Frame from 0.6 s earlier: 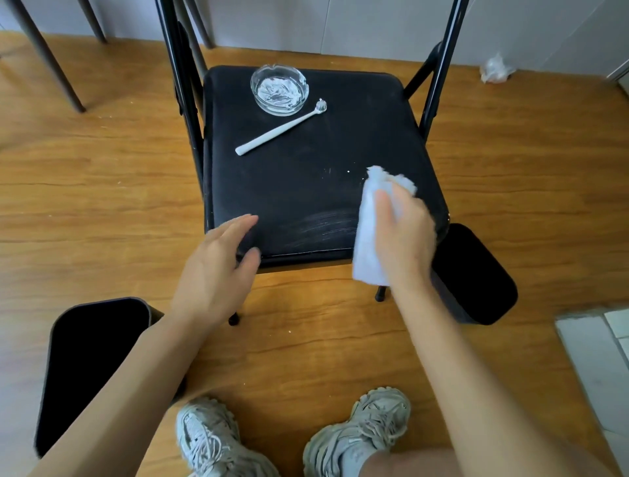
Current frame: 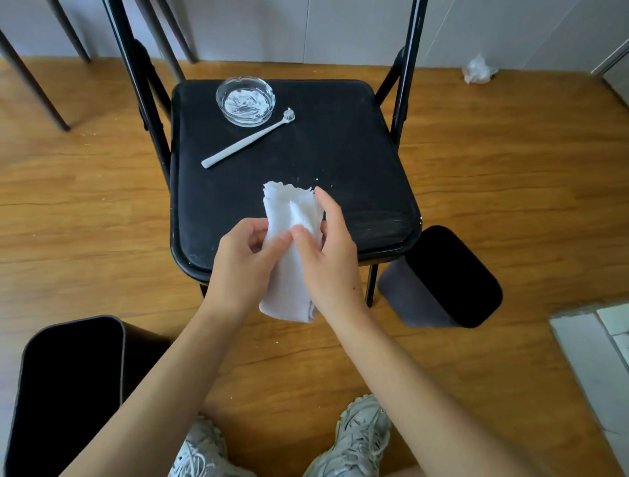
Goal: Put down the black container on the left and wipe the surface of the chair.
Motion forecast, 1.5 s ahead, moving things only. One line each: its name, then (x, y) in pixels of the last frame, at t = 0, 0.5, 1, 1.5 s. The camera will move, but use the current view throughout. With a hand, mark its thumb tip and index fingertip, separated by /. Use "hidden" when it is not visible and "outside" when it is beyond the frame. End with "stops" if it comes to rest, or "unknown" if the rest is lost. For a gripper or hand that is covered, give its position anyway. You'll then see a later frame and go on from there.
white cloth: (291, 251) (291, 242) (300, 240) (366, 200)
left hand: (286, 227)/(287, 234) (261, 216)/(292, 225) (328, 240)/(333, 249) (324, 191)/(319, 162)
right hand: (295, 225)/(317, 185) (289, 213)/(291, 227) (296, 213)/(303, 221) (394, 172)/(409, 155)

